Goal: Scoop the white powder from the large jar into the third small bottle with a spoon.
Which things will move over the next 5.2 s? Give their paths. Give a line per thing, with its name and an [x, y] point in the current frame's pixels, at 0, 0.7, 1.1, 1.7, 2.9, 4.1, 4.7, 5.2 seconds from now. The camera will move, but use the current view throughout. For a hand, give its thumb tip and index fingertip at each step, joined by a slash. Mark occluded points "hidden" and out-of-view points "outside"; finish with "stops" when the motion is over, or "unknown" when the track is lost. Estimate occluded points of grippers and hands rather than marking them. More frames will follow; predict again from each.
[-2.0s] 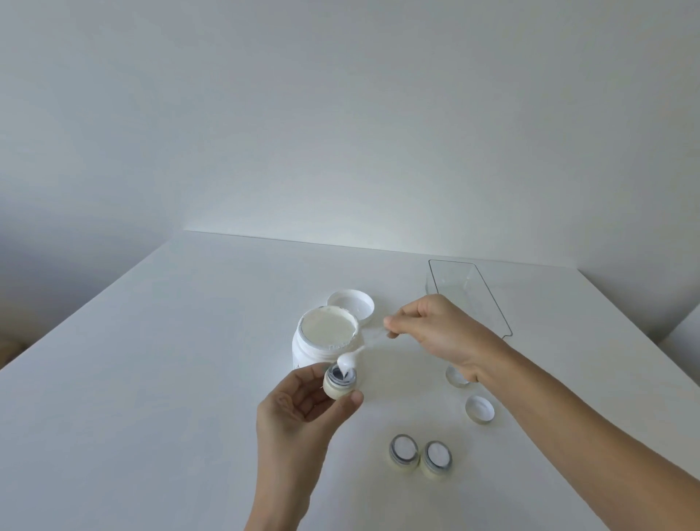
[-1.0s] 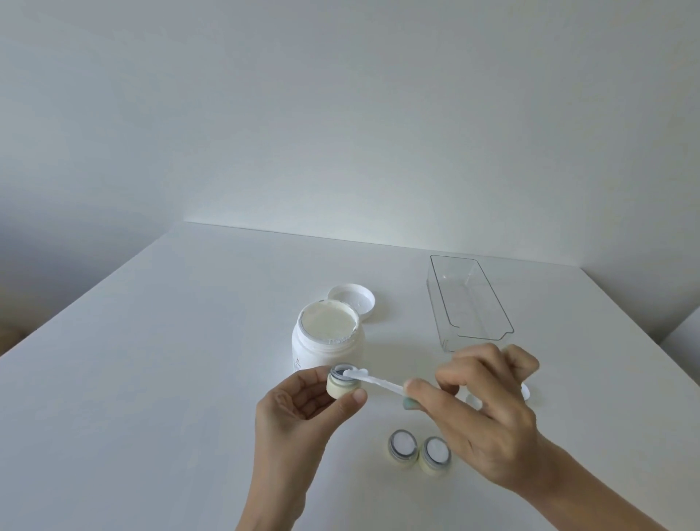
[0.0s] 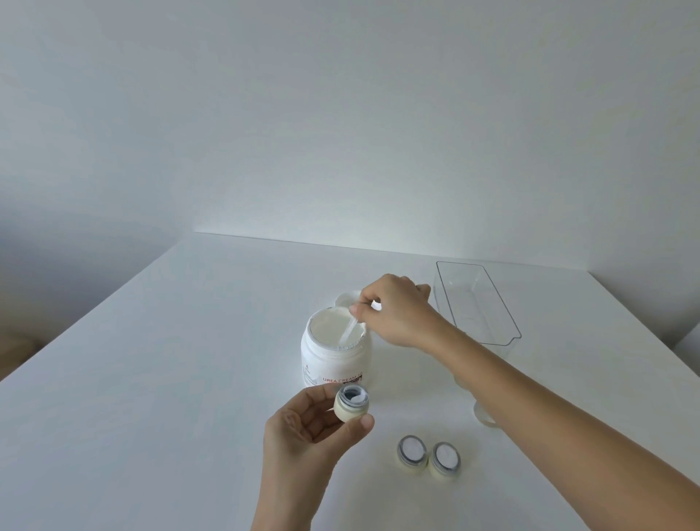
small white plastic spoon: [352, 326] [365, 304] [380, 357] [375, 370] [354, 322] [372, 335] [381, 339] [382, 375]
small cream-colored bottle: [351, 402] [344, 387] [346, 383] [349, 388] [350, 405] [346, 382] stops
left hand: [375, 435]/[359, 400] [364, 411]/[346, 383] [367, 406]/[347, 375] [374, 409]/[355, 381] [372, 434]/[354, 398] [367, 405]/[352, 372] [361, 405]/[351, 371] [350, 398]/[354, 384]
right hand: [353, 300]/[368, 321] [387, 288]/[386, 304] [399, 319]/[407, 346] [404, 349]/[407, 359] [348, 298]/[359, 308] [393, 310]/[397, 334] [408, 308]/[412, 335] [415, 362]/[414, 365]

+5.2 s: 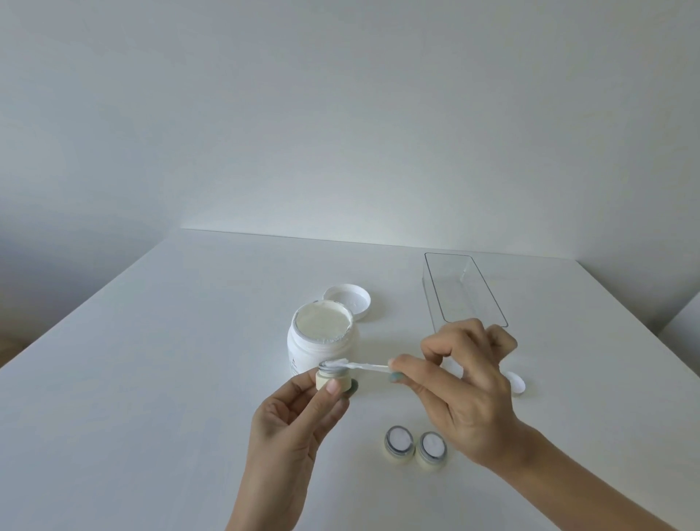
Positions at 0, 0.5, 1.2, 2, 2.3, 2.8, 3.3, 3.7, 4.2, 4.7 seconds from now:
small white plastic spoon: [364, 367] [366, 306] [337, 320] [350, 300] [353, 341] [363, 333] [353, 367] [372, 352] [330, 310] [334, 322]
left hand: [335, 390]/[339, 376] [332, 404]/[335, 379] [337, 405]/[332, 384] [333, 398]/[323, 372] [338, 399]/[331, 366] [338, 398]/[335, 369] [330, 396]/[337, 374] [325, 399]/[332, 377] [326, 397]/[324, 375] [329, 401]/[331, 383]
right hand: [397, 352]/[397, 355] [382, 291]/[385, 299] [337, 293]/[345, 316] [373, 282]/[371, 302] [375, 309]/[376, 336] [391, 302]/[390, 328] [384, 352]/[381, 355] [414, 331]/[411, 337] [331, 294]/[333, 296] [331, 292]/[339, 312]

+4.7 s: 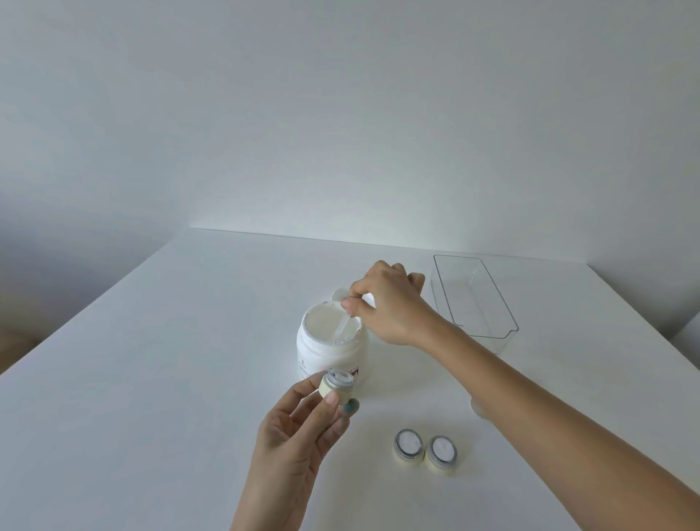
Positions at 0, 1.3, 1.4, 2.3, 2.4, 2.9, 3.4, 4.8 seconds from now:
small white plastic spoon: [343, 323] [371, 337] [370, 332] [374, 352] [382, 340] [375, 326] [375, 311] [387, 301]
small cream-colored bottle: [337, 386] [331, 375] [331, 374] [331, 373] [330, 372] [330, 376] stops
left hand: [339, 403]/[341, 385] [344, 401]/[338, 369] [342, 399]/[342, 374] [341, 387]/[343, 377] [339, 388]/[340, 371] [337, 405]/[338, 366] stops
right hand: [341, 293]/[349, 313] [398, 304]/[396, 333] [397, 299]/[396, 327] [415, 326]/[409, 334] [426, 317]/[415, 328] [407, 306]/[402, 334] [405, 288]/[418, 307] [422, 278]/[422, 292]

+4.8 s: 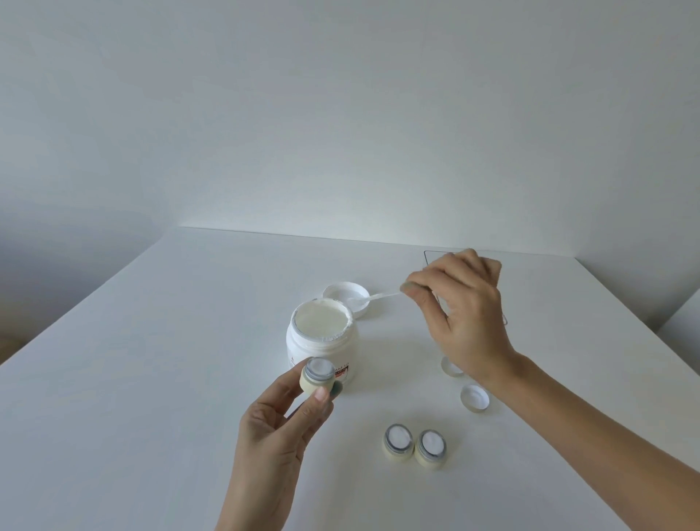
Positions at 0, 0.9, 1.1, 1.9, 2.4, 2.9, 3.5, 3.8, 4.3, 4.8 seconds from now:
small white plastic spoon: [375, 297] [366, 349] [364, 348] [370, 352] [374, 346] [354, 309] [376, 286] [382, 314] [367, 357] [378, 344]
small cream-colored bottle: [317, 376] [339, 384] [341, 386] [333, 382] [337, 386] [334, 387] [336, 386] [334, 384] [341, 392] [338, 388]
left hand: [323, 403]/[325, 365] [354, 413]/[342, 365] [355, 415]/[341, 365] [347, 414]/[342, 372] [347, 418]/[351, 380] [346, 429]/[344, 376] [352, 433]/[345, 374] [345, 420]/[343, 374] stops
right hand: [410, 273]/[410, 287] [387, 308]/[395, 336] [386, 308]/[396, 336] [392, 314]/[400, 343] [399, 307]/[405, 335] [377, 279]/[393, 300] [400, 254]/[420, 279] [412, 280]/[425, 314] [384, 315]/[393, 342] [404, 304]/[424, 336]

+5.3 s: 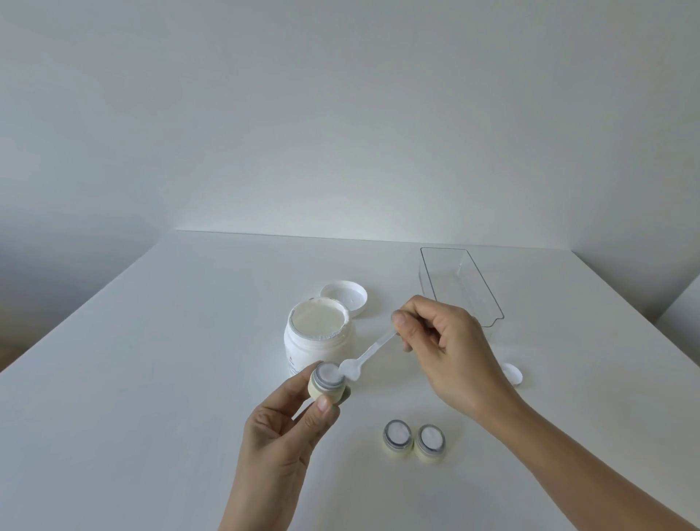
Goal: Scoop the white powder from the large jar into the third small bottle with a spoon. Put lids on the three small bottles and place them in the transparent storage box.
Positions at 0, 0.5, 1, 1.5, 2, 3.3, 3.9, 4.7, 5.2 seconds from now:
small white plastic spoon: [371, 351] [348, 315] [352, 280] [372, 306] [348, 324] [367, 302] stops
small cream-colored bottle: [327, 383] [313, 383] [316, 382] [316, 383] [318, 383] [344, 399] [370, 406] [395, 428] [395, 430]
small gold lid with white lining: [472, 393] [472, 393] [472, 393] [472, 393] [472, 393] [472, 393] [478, 394] [415, 426] [411, 428]
left hand: [341, 413]/[333, 369] [322, 415]/[319, 374] [317, 416]/[321, 374] [318, 417]/[323, 374] [322, 417]/[326, 376] [348, 435]/[348, 401] [380, 435]/[368, 399] [399, 458]/[400, 424] [407, 470]/[401, 426]
right hand: [395, 313]/[406, 342] [373, 288]/[391, 300] [374, 250]/[384, 272] [402, 286]/[405, 307] [373, 310]/[364, 318] [420, 307]/[411, 294] [462, 404]/[473, 396] [415, 449]/[399, 413] [405, 449]/[395, 417]

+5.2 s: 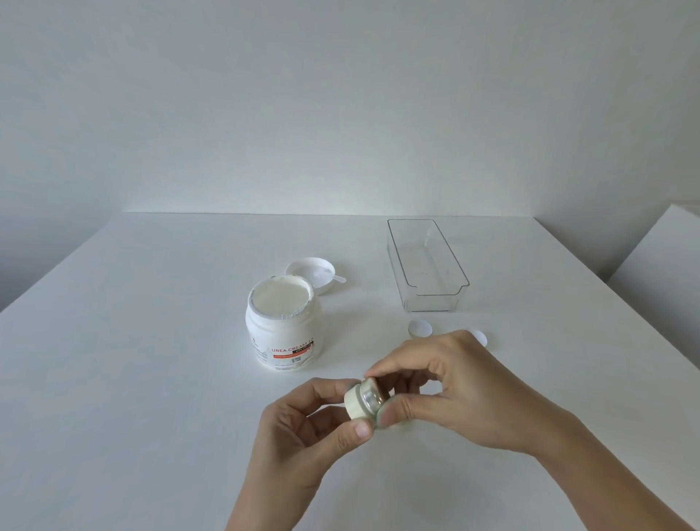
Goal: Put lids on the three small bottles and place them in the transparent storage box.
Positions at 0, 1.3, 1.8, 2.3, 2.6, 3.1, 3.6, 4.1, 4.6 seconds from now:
small cream-colored bottle: [358, 403] [372, 388] [388, 347] [384, 359] stops
small cream-colored bottle: [367, 408] [367, 408] [367, 408] [360, 405] [366, 401] [372, 388] [381, 392] [383, 399] [383, 402]
small gold lid with white lining: [373, 400] [380, 380] [393, 340] [385, 350] stops
small gold lid with white lining: [420, 330] [420, 330] [420, 330] [420, 330] [421, 330] [404, 371] [395, 386] [397, 392] [397, 394]
left hand: [374, 441]/[368, 398] [389, 420]/[368, 378] [386, 431]/[362, 372] [378, 425]/[370, 397] [389, 427]/[372, 395] [395, 421]/[359, 381] [395, 414]/[385, 389] [385, 412]/[391, 394] [382, 409]/[389, 397]
right hand: [371, 420]/[360, 390] [368, 373]/[388, 395] [389, 345]/[392, 346] [422, 322]/[431, 301] [418, 334]/[423, 315] [408, 391]/[397, 365] [405, 401]/[381, 370] [409, 407]/[379, 372] [402, 413]/[385, 378]

